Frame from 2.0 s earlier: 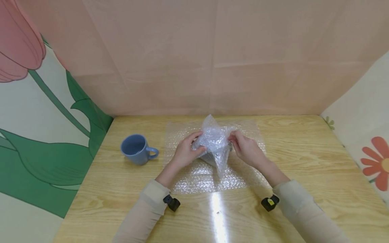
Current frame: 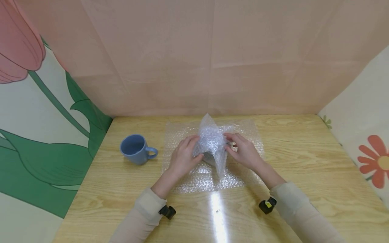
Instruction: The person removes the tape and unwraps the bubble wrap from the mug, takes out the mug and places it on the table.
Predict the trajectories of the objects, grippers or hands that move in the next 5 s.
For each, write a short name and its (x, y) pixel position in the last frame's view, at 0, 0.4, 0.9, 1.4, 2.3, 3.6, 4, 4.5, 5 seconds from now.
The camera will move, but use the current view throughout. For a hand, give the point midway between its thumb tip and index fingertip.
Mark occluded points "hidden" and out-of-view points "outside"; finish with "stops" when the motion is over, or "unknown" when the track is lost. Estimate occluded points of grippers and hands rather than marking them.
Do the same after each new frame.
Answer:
clear bubble wrap sheet with tape: (212, 145) (212, 145) (212, 145) (211, 145) (207, 144) (203, 142) stops
left hand: (209, 146) (208, 145) (206, 144) (201, 141) (189, 134) (175, 128) (172, 125) (169, 127) (167, 126)

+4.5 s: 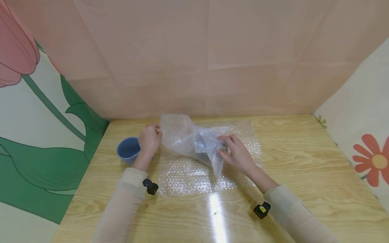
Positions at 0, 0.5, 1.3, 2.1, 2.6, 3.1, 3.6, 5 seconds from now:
left hand: (166, 129) (164, 128) (167, 126) (185, 125) (198, 128) (209, 133) (209, 135) (208, 140)

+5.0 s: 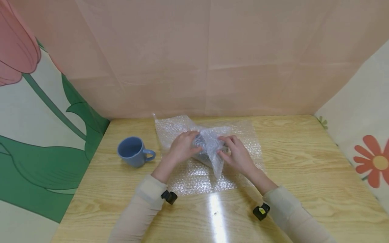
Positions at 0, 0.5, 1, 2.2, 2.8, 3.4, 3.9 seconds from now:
right hand: (225, 145) (225, 145) (225, 145) (225, 133) (224, 133) (227, 134) (229, 135)

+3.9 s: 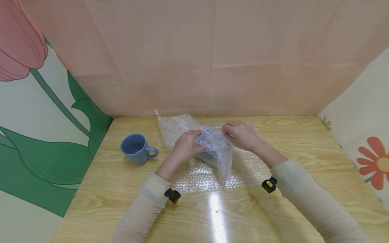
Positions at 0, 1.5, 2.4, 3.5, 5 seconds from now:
clear bubble wrap sheet with tape: (207, 144) (210, 146) (213, 148) (215, 148) hidden
right hand: (232, 134) (252, 146) (266, 153) (279, 159) (277, 155)

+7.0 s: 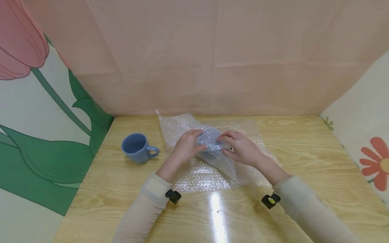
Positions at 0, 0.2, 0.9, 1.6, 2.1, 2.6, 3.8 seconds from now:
right hand: (226, 147) (226, 147) (226, 145) (227, 142) (229, 139) (233, 132) unknown

